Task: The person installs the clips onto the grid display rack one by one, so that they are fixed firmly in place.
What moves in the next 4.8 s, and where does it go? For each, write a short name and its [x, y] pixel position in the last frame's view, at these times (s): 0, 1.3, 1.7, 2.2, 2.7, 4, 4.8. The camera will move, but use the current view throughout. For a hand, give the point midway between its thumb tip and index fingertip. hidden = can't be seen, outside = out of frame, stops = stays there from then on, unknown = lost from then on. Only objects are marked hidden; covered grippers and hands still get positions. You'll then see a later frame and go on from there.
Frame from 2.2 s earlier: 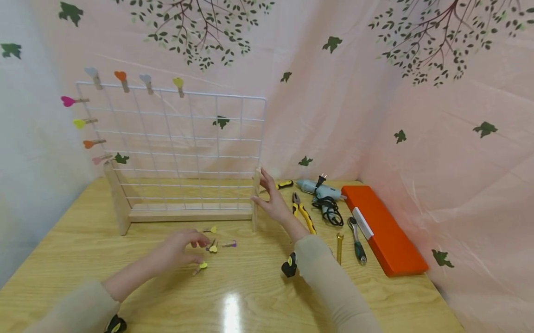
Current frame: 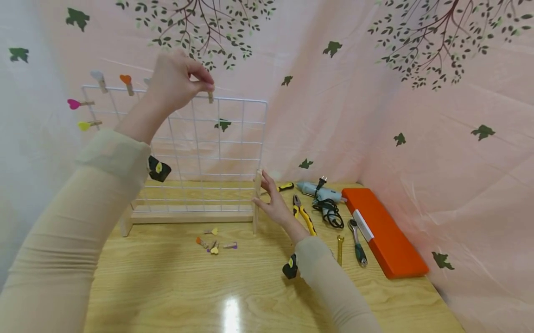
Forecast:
orange heart clip: [200, 241] [200, 241] [203, 244] [201, 226] [206, 154] [231, 91] [231, 94]
left hand: [214, 84] [213, 224] [204, 243] [203, 225] [207, 150] [237, 79] [213, 93]

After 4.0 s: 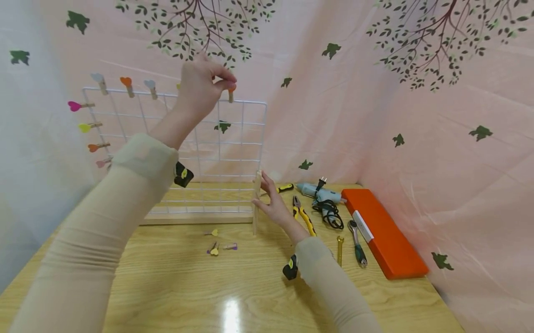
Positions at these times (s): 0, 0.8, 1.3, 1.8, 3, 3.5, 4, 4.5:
left hand: [237, 81] [213, 95] [139, 163] [110, 200] [119, 200] stops
right hand: [258, 186] [260, 187] [258, 187] [258, 187] [259, 187] [257, 195] [238, 249] [235, 255]

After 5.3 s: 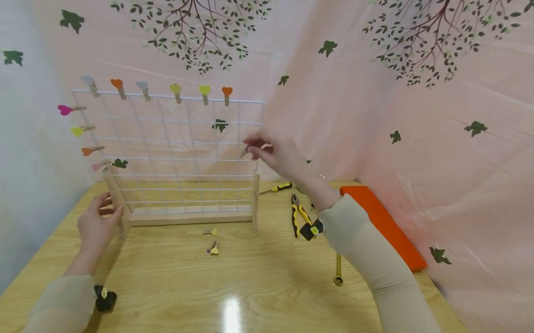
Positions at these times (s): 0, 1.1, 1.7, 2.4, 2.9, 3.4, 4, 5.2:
purple heart clip: [246, 151] [250, 97] stops
yellow heart clip: [214, 249] [214, 249] [214, 249] [214, 249] [214, 249] [216, 248] [227, 231] [267, 119]
right hand: [247, 148] [250, 90] [230, 134] [213, 246] [211, 253] [218, 254] [227, 233] [274, 119]

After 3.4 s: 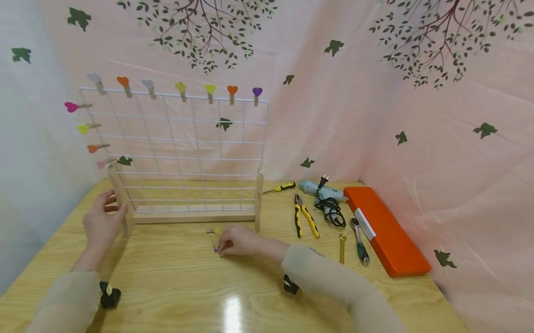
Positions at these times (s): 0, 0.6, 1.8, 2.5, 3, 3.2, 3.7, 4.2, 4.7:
yellow heart clip: [219, 247] [230, 231] [272, 119] stops
purple heart clip: [215, 249] [215, 249] [215, 249] [215, 249] [215, 249] [215, 249] [215, 249] [220, 249] [239, 223]
right hand: [221, 254] [231, 232] [280, 118] [279, 118] [241, 174] [225, 209] [212, 255] [219, 254] [241, 223]

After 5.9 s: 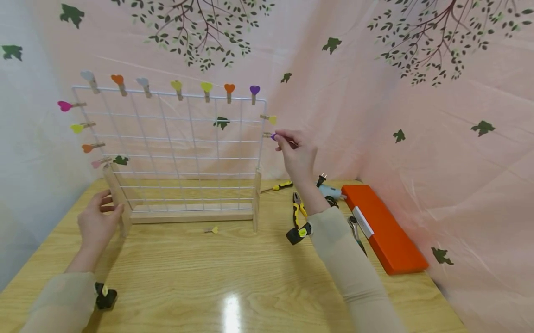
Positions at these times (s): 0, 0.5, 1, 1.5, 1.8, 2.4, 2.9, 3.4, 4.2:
yellow heart clip: [213, 230] [213, 230] [213, 230] [213, 230] [213, 230] [215, 234] [218, 231] [254, 189] [269, 155]
right hand: [277, 133] [273, 133] [257, 159] [221, 218] [214, 229] [215, 236] [220, 231] [256, 190] [273, 155]

